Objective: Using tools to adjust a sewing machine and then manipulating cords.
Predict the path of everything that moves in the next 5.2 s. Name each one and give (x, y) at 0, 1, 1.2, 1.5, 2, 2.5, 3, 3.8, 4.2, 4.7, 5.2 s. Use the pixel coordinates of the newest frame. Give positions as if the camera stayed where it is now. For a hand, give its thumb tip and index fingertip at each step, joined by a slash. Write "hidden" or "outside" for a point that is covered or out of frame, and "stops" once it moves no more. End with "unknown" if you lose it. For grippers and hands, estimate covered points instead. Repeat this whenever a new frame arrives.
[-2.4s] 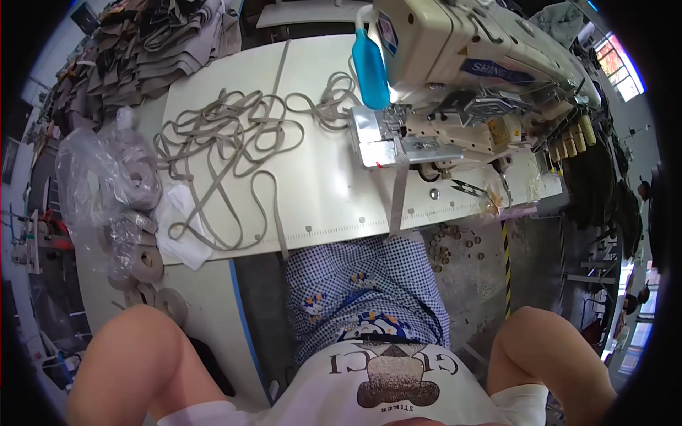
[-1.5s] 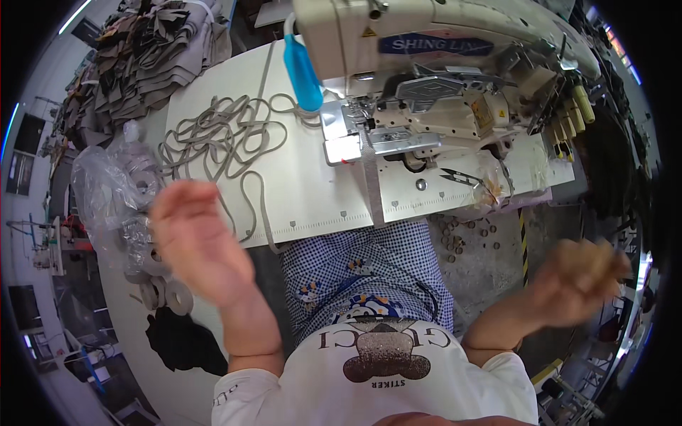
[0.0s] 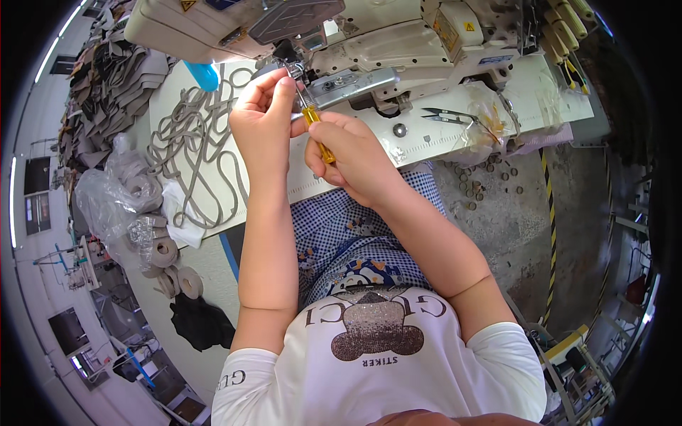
yellow-handled screwdriver: (312, 117) (308, 118) (308, 117) (311, 119) (311, 120) (307, 119) (297, 114) (300, 119) (302, 119) (298, 133) (292, 134)
left hand: (287, 79)/(288, 73) (286, 79)/(286, 72) (286, 78)/(286, 71) (286, 78)/(287, 71) (286, 78)/(286, 71) (286, 76)/(288, 75) (299, 87)/(296, 101) (285, 82)/(304, 74) (296, 92)/(302, 80) (302, 104)/(306, 88) (292, 109)/(296, 89)
right hand: (319, 127)/(296, 134) (313, 126)/(291, 135) (314, 126)/(291, 134) (316, 125)/(293, 133) (316, 126)/(291, 133) (310, 123)/(287, 132) (290, 128)/(279, 144) (305, 142)/(297, 158) (299, 149)/(293, 153) (296, 162)/(297, 144) (572, 105)/(564, 98)

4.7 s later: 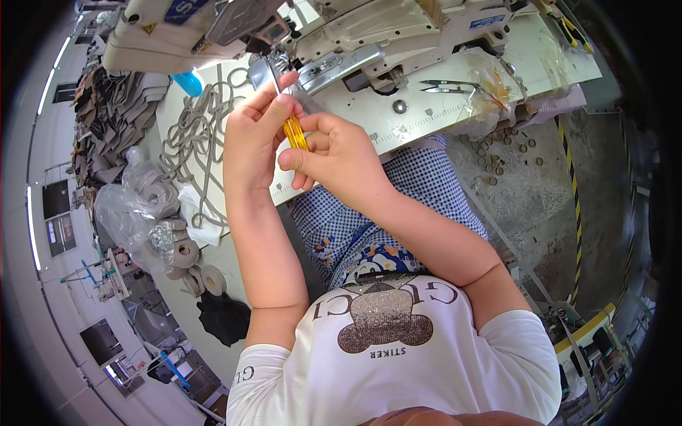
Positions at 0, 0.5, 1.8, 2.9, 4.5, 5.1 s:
yellow and black pliers: (568, 31) (568, 31) (527, 127) (338, 44) stops
right hand: (291, 152)/(293, 134) (575, 62)/(566, 56) (530, 154)/(517, 111) (363, 49)/(347, 20) (358, 44)/(342, 19) (357, 43)/(342, 22)

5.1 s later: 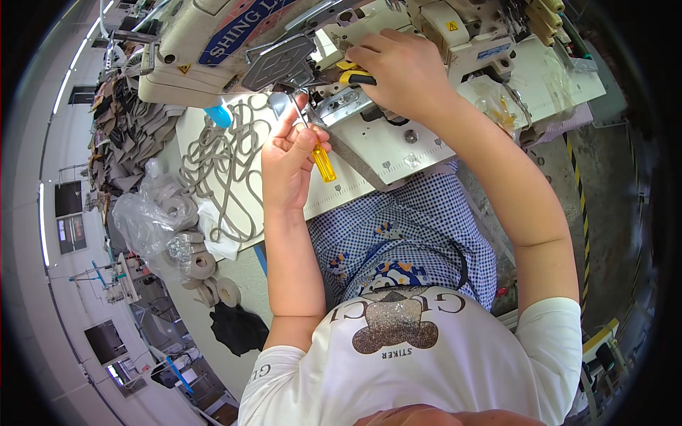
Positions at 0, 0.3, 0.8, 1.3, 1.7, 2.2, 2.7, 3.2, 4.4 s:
yellow-handled screwdriver: (318, 152) (318, 151) (315, 152) (304, 147) (312, 141) (311, 142) (306, 146) (304, 139) (302, 126)
left hand: (312, 127)/(303, 101) (312, 128)/(307, 102) (306, 129)/(308, 106) (284, 134)/(310, 105) (296, 133)/(322, 115) (297, 133)/(317, 122) (295, 132)/(312, 129) (292, 134)/(304, 135) (299, 128)/(298, 138)

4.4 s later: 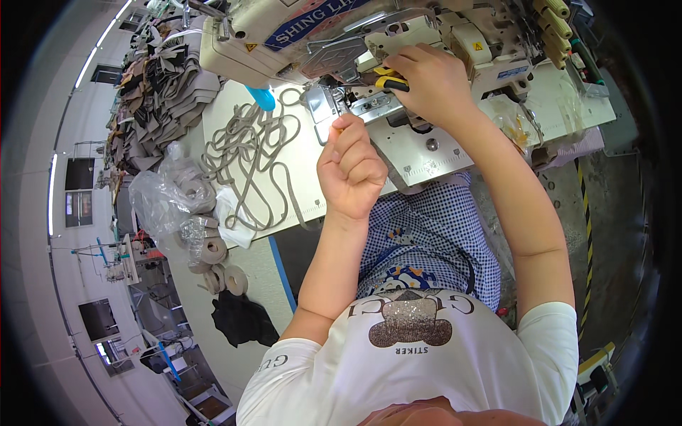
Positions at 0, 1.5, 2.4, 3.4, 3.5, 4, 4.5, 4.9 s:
yellow-handled screwdriver: (339, 119) (380, 188) (406, 213) (566, 126) (595, 116) hidden hidden hidden
yellow and black pliers: (385, 79) (436, 134) (565, 91) stops
gray fabric strip: (391, 171) (391, 171) (391, 171) (391, 171) (391, 171) (391, 171) (391, 171) (329, 137)
left hand: (335, 122)/(335, 129) (375, 177)/(390, 186) (405, 209)/(415, 216) (414, 193)/(420, 181) (393, 189)/(398, 179) (331, 188)/(336, 182) (297, 127)/(310, 119) (336, 76)/(347, 76)
right hand: (400, 80)/(395, 62) (454, 145)/(448, 111) (556, 94)/(569, 91) (559, 143)/(555, 142) (592, 126)/(584, 128) (600, 89)/(602, 85) (459, 179)/(454, 174) (379, 141)/(374, 133)

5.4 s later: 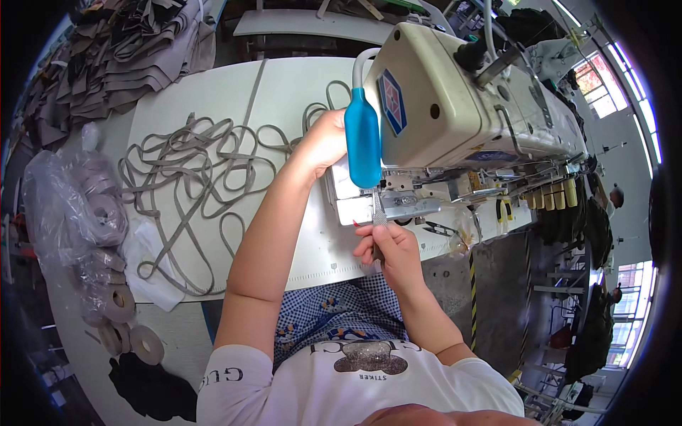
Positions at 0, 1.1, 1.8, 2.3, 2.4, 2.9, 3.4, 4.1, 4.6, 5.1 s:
left hand: (368, 127)/(372, 132) (371, 141)/(375, 138) (377, 134)/(381, 134) (386, 127)/(381, 133) (386, 126)/(381, 133) (387, 124)/(382, 134) (382, 131)/(380, 138) (385, 125)/(386, 133) (383, 125)/(386, 134) (380, 125)/(377, 138)
right hand: (381, 223)/(360, 232) (382, 225)/(362, 233) (383, 224)/(364, 232) (389, 222)/(372, 228) (390, 222)/(373, 227) (392, 221)/(375, 225) (388, 224)/(371, 229) stops

